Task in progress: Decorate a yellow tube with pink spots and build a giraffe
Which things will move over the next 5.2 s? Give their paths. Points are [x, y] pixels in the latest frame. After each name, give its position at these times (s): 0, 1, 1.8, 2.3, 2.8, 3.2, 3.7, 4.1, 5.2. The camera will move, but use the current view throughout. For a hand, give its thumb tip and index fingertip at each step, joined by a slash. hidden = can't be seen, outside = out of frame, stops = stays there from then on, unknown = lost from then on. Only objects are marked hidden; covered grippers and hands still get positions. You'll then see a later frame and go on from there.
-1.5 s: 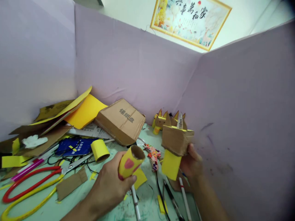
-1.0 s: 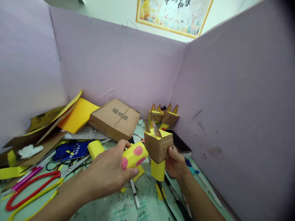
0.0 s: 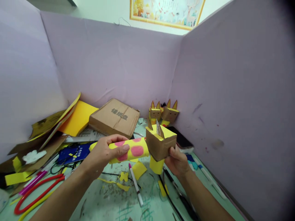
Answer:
left hand: [133, 145]/[129, 144] [136, 146]/[130, 147] [133, 148]/[128, 150] [122, 130]/[131, 137] [136, 162]/[126, 120] [131, 153]/[131, 138] [134, 149]/[134, 139] [132, 148]/[131, 137] [136, 152]/[133, 141]
right hand: [170, 146]/[160, 135] [166, 150]/[159, 138] [162, 155]/[157, 137] [165, 140]/[158, 136] [164, 141]/[157, 137] [157, 155]/[157, 138] [157, 155]/[158, 137] [161, 153]/[160, 139] [157, 155]/[158, 137]

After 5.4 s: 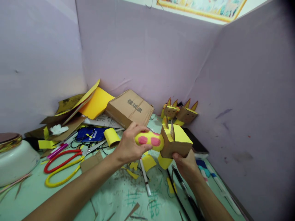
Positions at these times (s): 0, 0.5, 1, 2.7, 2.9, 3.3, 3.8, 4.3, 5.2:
yellow tube with pink spots: [149, 141] [142, 138] [145, 136] [145, 130] [143, 132] [138, 136] [140, 135] stops
cardboard giraffe head with yellow tube attached: [176, 142] [168, 142] [173, 140] [171, 134] [168, 135] [161, 137] [164, 137] stops
short plain yellow tube: [112, 137] [112, 137] [112, 137] [123, 139] [126, 145] [128, 147] [128, 146] [128, 147] [129, 152]
left hand: [152, 144]/[150, 132] [144, 142]/[145, 131] [146, 136]/[145, 128] [127, 147]/[128, 133] [134, 151]/[131, 138] [134, 154]/[131, 141] [137, 155]/[132, 137] [135, 151]/[132, 137] [133, 137]/[134, 128]
right hand: [172, 153]/[172, 137] [165, 154]/[169, 135] [171, 152]/[174, 131] [167, 142]/[168, 130] unknown

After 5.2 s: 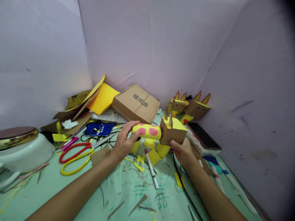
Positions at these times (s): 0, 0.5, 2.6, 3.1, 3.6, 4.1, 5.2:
yellow tube with pink spots: [147, 131] [147, 131] [149, 132] [152, 129] [149, 131] [145, 131] [151, 123]
cardboard giraffe head with yellow tube attached: [173, 132] [173, 132] hidden [177, 132] [174, 132] [171, 132] [180, 128]
short plain yellow tube: [136, 146] [136, 147] [138, 149] [137, 139] [139, 142] [139, 143] [141, 145]
left hand: [139, 132]/[139, 123] [141, 134]/[143, 127] [145, 137]/[138, 118] [142, 146]/[140, 130] [148, 148]/[143, 135] [148, 149]/[142, 137] [138, 133]/[124, 111]

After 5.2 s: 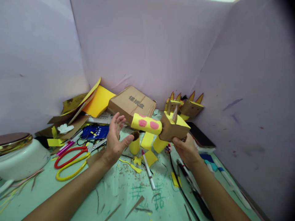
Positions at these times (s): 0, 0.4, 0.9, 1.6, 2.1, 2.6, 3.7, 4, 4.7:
yellow tube with pink spots: [147, 124] [149, 122] [144, 131] [148, 134] [148, 128] [152, 130] [152, 127] [156, 120] [138, 131]
cardboard giraffe head with yellow tube attached: [175, 128] [179, 129] [170, 137] [170, 138] [165, 132] [168, 133] [173, 133] [174, 131] [163, 142]
left hand: [132, 135]/[119, 114] [149, 133]/[137, 94] [145, 123]/[144, 116] [148, 120]/[145, 122] [154, 140]/[152, 109] [148, 143]/[156, 126] [149, 135]/[155, 111] [144, 124]/[137, 98] [148, 136]/[145, 126]
right hand: [172, 138]/[173, 125] [183, 136]/[176, 121] [170, 149]/[164, 128] [167, 149]/[161, 131] [170, 139]/[160, 135] [169, 139]/[161, 133] [170, 142]/[167, 129] [176, 138]/[164, 132] [161, 154]/[153, 135]

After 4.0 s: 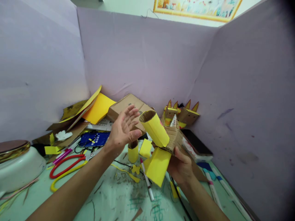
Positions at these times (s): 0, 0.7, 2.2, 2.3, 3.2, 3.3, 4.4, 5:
yellow tube with pink spots: [154, 128] [138, 139] [147, 135] [146, 137] [148, 140] stops
cardboard giraffe head with yellow tube attached: [172, 139] [162, 150] [174, 142] [174, 142] [174, 144] [173, 145] [171, 144] [173, 143]
left hand: [143, 132]/[136, 107] [147, 145]/[144, 134] [145, 130]/[139, 119] [146, 133]/[143, 124] [144, 136]/[144, 130] [143, 136]/[144, 130] [144, 137]/[144, 131] [143, 136]/[142, 132]
right hand: [173, 146]/[162, 140] [159, 162]/[151, 143] [162, 153]/[174, 132] [162, 154]/[173, 132] [162, 155]/[168, 138] [162, 155]/[167, 138] [161, 155]/[169, 133] [164, 154]/[171, 134]

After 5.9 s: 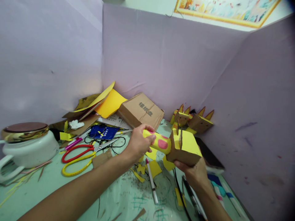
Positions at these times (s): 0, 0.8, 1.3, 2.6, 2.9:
yellow tube with pink spots: [157, 141] [157, 141] [156, 141] [151, 139] [149, 139]
cardboard giraffe head with yellow tube attached: [184, 149] [183, 148] [182, 148] [177, 145] [174, 144]
left hand: [154, 137]/[154, 133] [155, 136]/[154, 132] [155, 137]/[154, 132] [139, 156]/[142, 133] [141, 148]/[137, 126]
right hand: [173, 158]/[184, 139] [173, 158]/[185, 137] [172, 158]/[184, 138] [171, 156]/[179, 136] [169, 155]/[175, 137]

